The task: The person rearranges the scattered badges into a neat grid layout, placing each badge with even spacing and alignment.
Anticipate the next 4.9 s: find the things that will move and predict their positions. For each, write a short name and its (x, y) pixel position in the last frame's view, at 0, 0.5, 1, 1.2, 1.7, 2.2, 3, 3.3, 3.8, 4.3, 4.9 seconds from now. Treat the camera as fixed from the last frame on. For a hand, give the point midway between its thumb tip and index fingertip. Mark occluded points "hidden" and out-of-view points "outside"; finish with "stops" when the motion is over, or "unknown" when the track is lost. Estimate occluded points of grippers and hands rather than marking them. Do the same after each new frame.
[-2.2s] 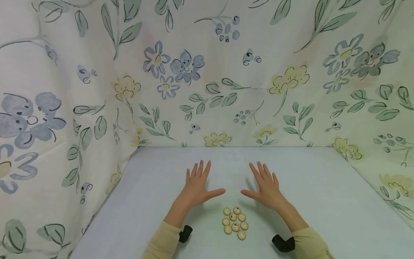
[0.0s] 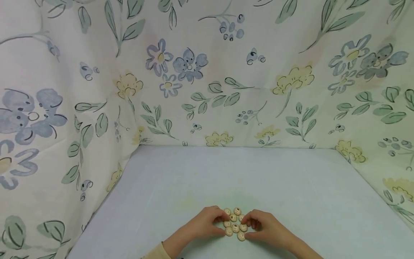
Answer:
round wooden badge: (243, 227) (243, 226) (243, 227) (243, 227) (244, 225) (243, 216) (238, 193) (234, 185) (225, 174) (217, 163) (213, 156)
right hand: (245, 232) (244, 230) (244, 230) (244, 230) (244, 228) (243, 220) (238, 195) (235, 188) (225, 176) (217, 165) (214, 158)

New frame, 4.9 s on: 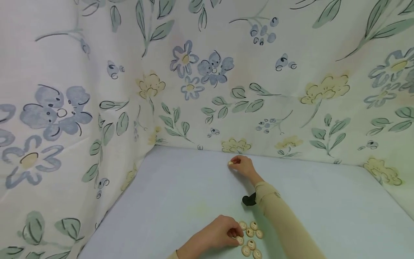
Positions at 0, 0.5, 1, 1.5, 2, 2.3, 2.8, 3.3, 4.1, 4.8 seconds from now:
right hand: (231, 164) (230, 164) (232, 164) (241, 170) (251, 193) (254, 209) (256, 226) (258, 235) stops

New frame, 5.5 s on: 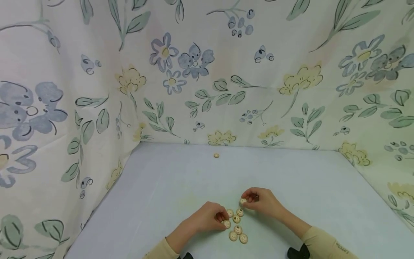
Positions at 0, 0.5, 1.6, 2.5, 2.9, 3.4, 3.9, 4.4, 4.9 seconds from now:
round wooden badge: (243, 201) (236, 175) (236, 158) stops
right hand: (243, 203) (236, 178) (236, 158) (236, 158) (239, 160) (242, 172) (244, 189) (246, 216) (246, 234)

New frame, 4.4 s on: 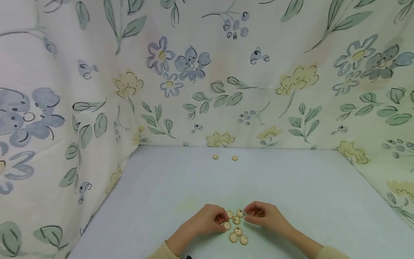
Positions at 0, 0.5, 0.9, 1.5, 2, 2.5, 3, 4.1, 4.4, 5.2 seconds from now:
round wooden badge: (244, 240) (244, 240) (244, 240) (243, 240) (243, 240) (246, 234) (248, 207) (253, 164) (254, 161) (254, 160)
right hand: (246, 217) (245, 235) (245, 240) (244, 243) (243, 242) (246, 236) (249, 211) (254, 166) (255, 163) (255, 162)

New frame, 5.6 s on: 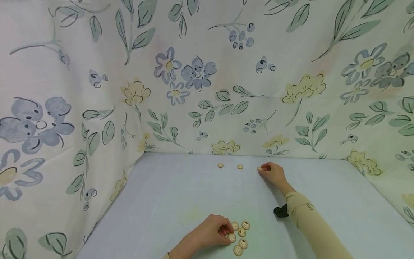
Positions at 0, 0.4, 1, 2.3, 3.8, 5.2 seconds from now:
round wooden badge with dark mark: (243, 244) (243, 244) (243, 244) (243, 244) (243, 242) (244, 217)
right hand: (262, 171) (263, 173) (258, 188) (246, 237) (243, 244) (245, 220)

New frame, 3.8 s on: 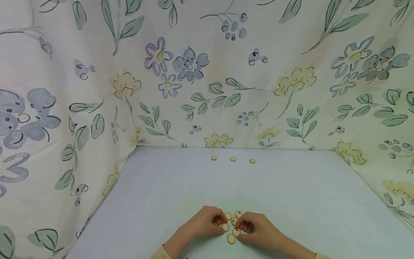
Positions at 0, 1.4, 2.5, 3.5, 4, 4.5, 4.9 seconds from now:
round wooden badge with dark mark: (236, 232) (237, 208) (218, 181) (211, 174) stops
right hand: (237, 234) (238, 211) (217, 183) (212, 176) (212, 176) (215, 177) (222, 184)

